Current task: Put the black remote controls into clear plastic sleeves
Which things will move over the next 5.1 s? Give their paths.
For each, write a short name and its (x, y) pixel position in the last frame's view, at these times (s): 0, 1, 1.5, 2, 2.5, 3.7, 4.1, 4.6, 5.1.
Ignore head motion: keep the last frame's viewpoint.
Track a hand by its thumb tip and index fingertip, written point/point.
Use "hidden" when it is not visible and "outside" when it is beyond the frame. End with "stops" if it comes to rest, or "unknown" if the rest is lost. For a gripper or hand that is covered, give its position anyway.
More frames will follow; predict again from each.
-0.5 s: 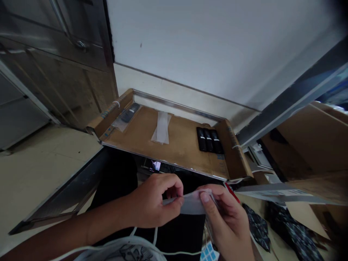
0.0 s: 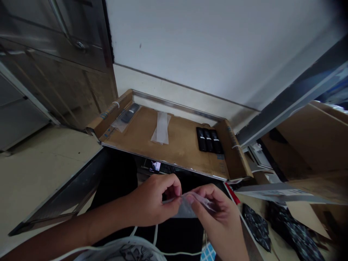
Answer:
clear plastic sleeve: (186, 206) (169, 191) (164, 202) (172, 217) (174, 213) (173, 210) (174, 205) (182, 162) (186, 150)
left hand: (177, 201)/(177, 199) (171, 183)/(169, 179) (170, 186)/(167, 181) (175, 208)/(170, 201) (175, 197)/(170, 195) (177, 196)/(169, 192) (178, 200)/(172, 196) (170, 158)/(168, 151) (188, 149)/(189, 141)
right hand: (188, 196)/(195, 203) (177, 178)/(176, 175) (177, 178)/(175, 182) (181, 193)/(181, 197) (180, 192)/(177, 196) (180, 194)/(178, 201) (187, 187)/(185, 190) (199, 164)/(201, 168) (190, 151)/(195, 142)

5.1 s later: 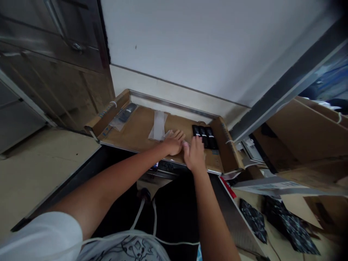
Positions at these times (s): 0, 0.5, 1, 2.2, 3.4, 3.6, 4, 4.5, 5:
clear plastic sleeve: (183, 146) (183, 146) (184, 147) (181, 157) (168, 133) (160, 130) (159, 125) stops
clear plastic sleeve: (123, 117) (123, 117) (123, 117) (123, 117) (123, 117) (123, 117) (123, 117) (130, 121) (127, 139)
black remote control: (127, 113) (127, 113) (127, 113) (127, 113) (127, 113) (127, 113) (127, 113) (132, 116) (131, 134)
left hand: (184, 146)/(185, 138) (180, 140)/(181, 133) (176, 139)/(177, 132) (136, 125)/(137, 124) (139, 133)/(141, 131) (139, 133)/(141, 131) (138, 132)/(140, 130) (135, 126)/(130, 113) (127, 147)/(121, 140)
right hand: (186, 147)/(191, 139) (177, 148)/(183, 139) (174, 147)/(177, 136) (199, 170)/(199, 163) (177, 142)/(176, 140) (164, 147)/(162, 143) (161, 142)/(162, 135) (171, 188)/(169, 186) (135, 167)/(136, 167)

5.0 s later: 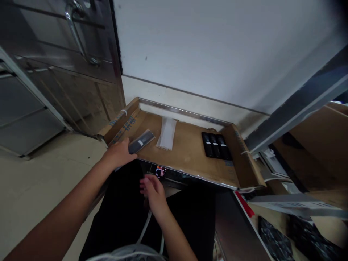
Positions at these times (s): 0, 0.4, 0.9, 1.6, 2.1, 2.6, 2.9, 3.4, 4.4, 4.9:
clear plastic sleeve: (136, 146) (128, 177) (134, 198) (136, 172) (149, 140) (150, 143) (151, 144) (151, 143) (155, 143) (160, 141)
black remote control: (140, 142) (132, 165) (135, 189) (137, 201) (200, 153) (200, 142) stops
left hand: (135, 155)/(130, 148) (125, 171)/(126, 166) (135, 154)/(142, 160) (131, 129)/(136, 143) (139, 118)/(139, 126) (141, 121)/(141, 129) (141, 121)/(140, 129) (140, 121)/(140, 128) (143, 122)/(142, 128) (144, 124)/(144, 127)
right hand: (144, 177)/(144, 176) (123, 178)/(126, 173) (125, 212)/(127, 197) (117, 224)/(126, 202) (193, 160)/(204, 153) (199, 145)/(206, 141) (198, 144)/(203, 142) (177, 147)/(173, 149) (172, 153)/(173, 153) (180, 150)/(183, 149)

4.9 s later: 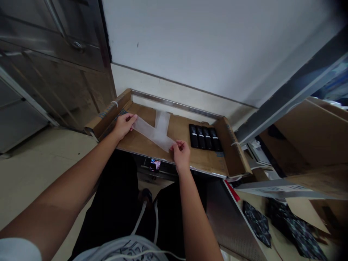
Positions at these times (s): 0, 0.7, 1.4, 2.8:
clear plastic sleeve: (153, 134) (153, 135) (153, 135) (147, 149)
left hand: (137, 116)/(137, 120) (139, 118)/(138, 121) (138, 118)/(137, 121) (125, 139)/(122, 137)

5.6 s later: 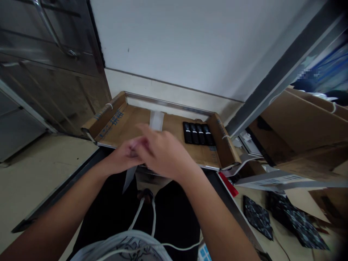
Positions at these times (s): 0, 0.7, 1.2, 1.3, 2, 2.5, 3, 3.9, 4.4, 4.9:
clear plastic sleeve: (131, 170) (112, 160) (121, 160) (125, 162) (118, 187) (129, 193) (152, 203) (136, 187) (138, 187) (135, 180)
black remote control: (187, 133) (186, 132) (184, 139) (185, 147) (166, 205) (159, 206) (154, 200) (136, 187) stops
left hand: (151, 155)/(147, 149) (128, 155)/(125, 148) (132, 161)/(134, 152) (134, 163)/(137, 155) (136, 191)/(149, 183) (146, 205)/(157, 199) (158, 208)/(166, 188) (132, 185)/(133, 170) (130, 182)/(125, 188) (132, 167)/(134, 167)
right hand: (140, 138)/(140, 127) (182, 139)/(190, 139) (185, 144)/(184, 148) (191, 152)/(189, 158) (181, 206)/(176, 205) (164, 200)/(164, 207) (155, 214)/(152, 196) (132, 195)/(136, 187) (135, 192)/(138, 183) (134, 194)/(137, 183)

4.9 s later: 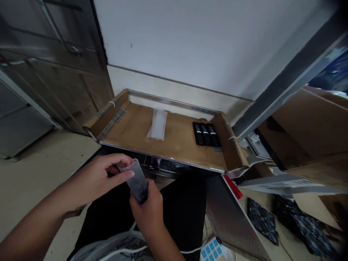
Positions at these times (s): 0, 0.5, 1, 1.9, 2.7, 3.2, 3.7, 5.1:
clear plastic sleeve: (159, 125) (159, 125) (159, 125) (159, 125) (159, 125) (159, 125) (158, 125) (167, 124)
clear plastic sleeve: (136, 181) (137, 121) (133, 120) (127, 118) stops
black remote control: (139, 188) (134, 132) (135, 116) (129, 114) stops
black remote control: (198, 133) (198, 133) (198, 133) (197, 132) (194, 133) (196, 133) (199, 132) (185, 146)
left hand: (133, 169)/(135, 168) (113, 74)/(127, 89) (128, 133)/(130, 135) (148, 131)/(152, 127) (155, 133)/(156, 127) (159, 139)/(161, 133) (159, 138)/(160, 137) (169, 134)/(172, 134)
right hand: (135, 196)/(139, 184) (134, 204)/(144, 189) (152, 197)/(154, 194) (194, 137)/(198, 134) (195, 139)/(196, 139) (197, 139)/(199, 137) (200, 138)/(203, 137) (190, 145)/(191, 151)

